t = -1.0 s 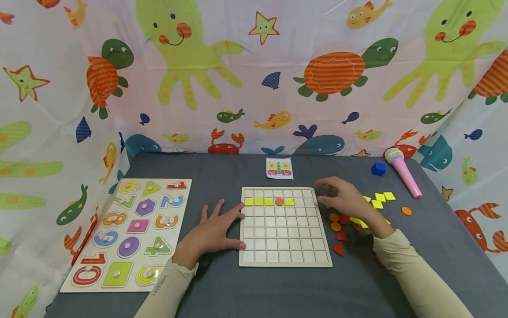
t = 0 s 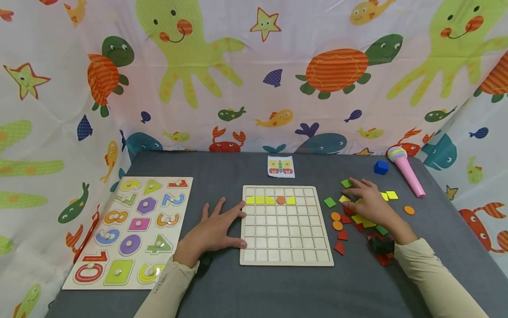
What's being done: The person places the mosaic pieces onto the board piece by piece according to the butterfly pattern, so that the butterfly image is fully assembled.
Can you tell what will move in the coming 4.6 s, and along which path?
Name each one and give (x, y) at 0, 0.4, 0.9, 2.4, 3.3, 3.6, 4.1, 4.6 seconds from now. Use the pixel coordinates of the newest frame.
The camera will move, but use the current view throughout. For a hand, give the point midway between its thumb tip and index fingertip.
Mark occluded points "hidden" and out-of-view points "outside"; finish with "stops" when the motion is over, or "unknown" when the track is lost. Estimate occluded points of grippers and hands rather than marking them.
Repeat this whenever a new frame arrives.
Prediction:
yellow square tile: (344, 200) (349, 196) (330, 190) (300, 201) stops
right hand: (342, 198) (345, 196) (334, 190) (304, 198) (337, 186) (357, 187) (365, 194) (359, 192)

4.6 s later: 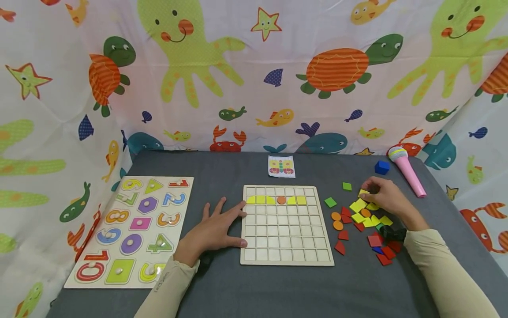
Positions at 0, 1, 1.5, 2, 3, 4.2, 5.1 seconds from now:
yellow rounded tile: (364, 193) (329, 183) (324, 183) (319, 186) (310, 201) stops
right hand: (360, 192) (331, 183) (325, 183) (322, 186) (313, 200) (350, 190) (351, 204)

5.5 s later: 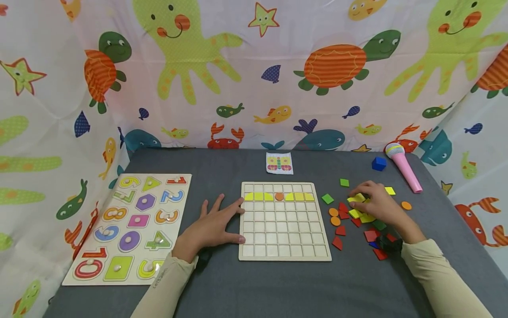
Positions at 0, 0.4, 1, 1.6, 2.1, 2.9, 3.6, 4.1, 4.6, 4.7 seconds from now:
yellow square tile: (353, 200) (359, 193) (328, 190) (297, 194) (272, 200) (250, 204) stops
right hand: (349, 201) (356, 194) (332, 187) (301, 191) (278, 197) (255, 201) (257, 203) (297, 198) (330, 209) (332, 212)

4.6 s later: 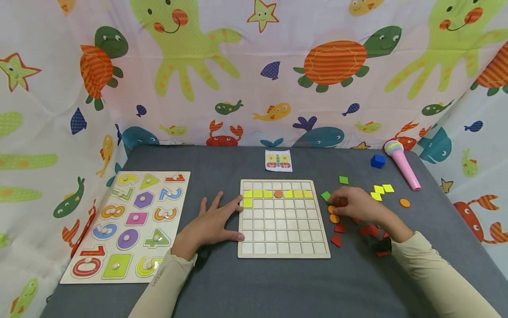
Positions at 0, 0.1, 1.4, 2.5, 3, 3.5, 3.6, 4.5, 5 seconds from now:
orange round tile: (333, 209) (333, 210) (272, 202) (257, 203) stops
yellow square tile: (361, 194) (361, 194) (361, 194) (361, 194) (361, 194) (361, 193) (361, 193) (362, 192) (338, 181)
right hand: (329, 206) (331, 209) (274, 199) (260, 202) (285, 198) (325, 194) (332, 193) (360, 192) (339, 177)

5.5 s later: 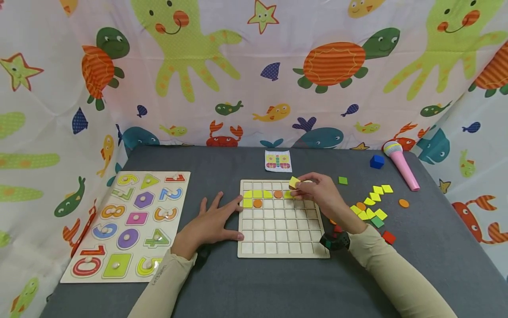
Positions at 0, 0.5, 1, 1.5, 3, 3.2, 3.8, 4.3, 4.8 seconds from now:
yellow square tile: (294, 182) (271, 199) (268, 203) stops
green square tile: (343, 180) (343, 180) (343, 180) (343, 180) (315, 184) (301, 189) (280, 203) stops
right hand: (298, 182) (276, 196) (273, 200) (302, 189) (318, 182) (306, 186) (284, 199) (280, 201) (290, 197)

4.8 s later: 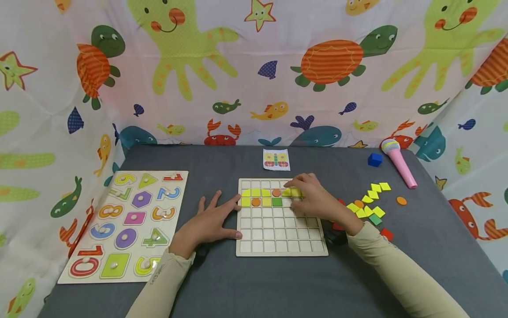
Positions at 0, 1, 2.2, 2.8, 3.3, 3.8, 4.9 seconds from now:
yellow rounded tile: (367, 199) (367, 199) (367, 199) (367, 199) (364, 193) (339, 187) (346, 194)
right hand: (289, 195) (343, 185) (366, 191) (365, 198) (363, 194) (337, 186) (352, 201)

